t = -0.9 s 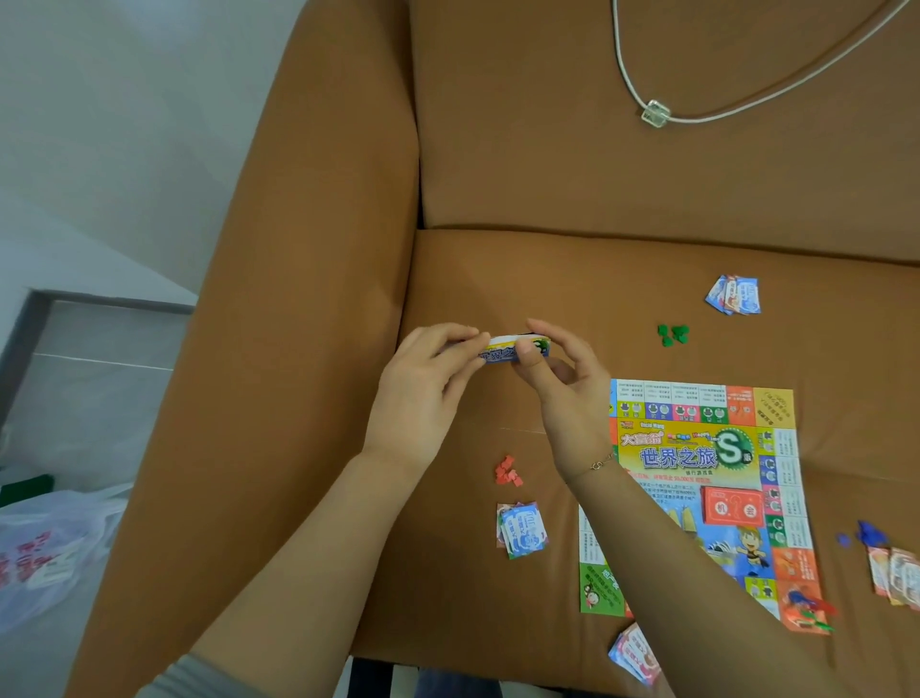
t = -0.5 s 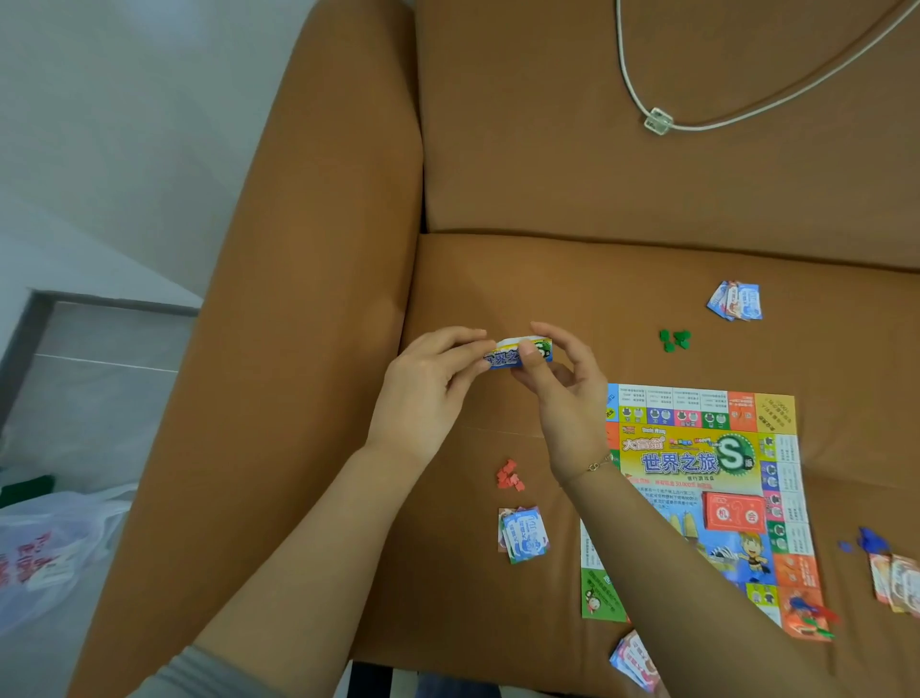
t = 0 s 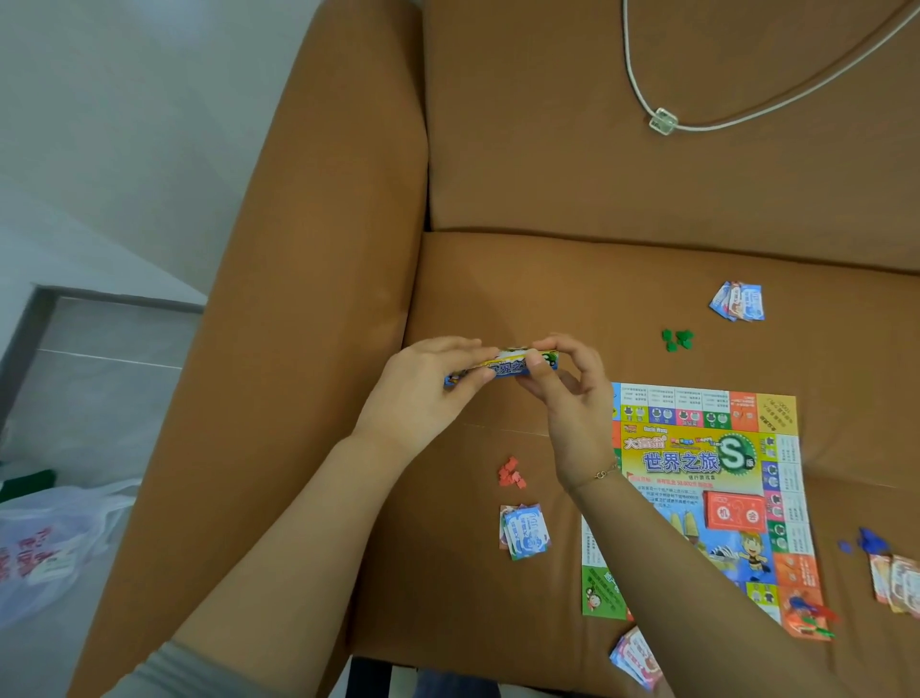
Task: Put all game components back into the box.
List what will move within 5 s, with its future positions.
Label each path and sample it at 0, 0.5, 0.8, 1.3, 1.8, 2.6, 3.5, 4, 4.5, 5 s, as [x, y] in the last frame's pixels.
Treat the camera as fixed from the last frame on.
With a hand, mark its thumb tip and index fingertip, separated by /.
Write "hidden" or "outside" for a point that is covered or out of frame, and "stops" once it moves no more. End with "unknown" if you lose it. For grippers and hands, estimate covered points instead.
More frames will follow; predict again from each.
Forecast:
colorful board game box: [502, 366] [496, 362] [491, 369] [491, 364] [486, 358] [482, 356] [488, 329] [477, 298] stops
left hand: [487, 367]/[496, 343] [513, 394]/[497, 358] [526, 382]/[514, 344] [511, 360]/[513, 332] [499, 370]/[496, 339] [473, 380]/[484, 343] [450, 380]/[473, 361] [446, 358]/[465, 315] [541, 433]/[561, 395] [711, 586]/[725, 543]
right hand: [529, 353]/[532, 345] [547, 360]/[541, 332] [545, 368]/[546, 336] [530, 347]/[539, 325] [518, 337]/[527, 319] [491, 365]/[521, 311] [513, 379]/[526, 376] [499, 368]/[501, 342] [648, 476]/[644, 444] [854, 632]/[836, 589]

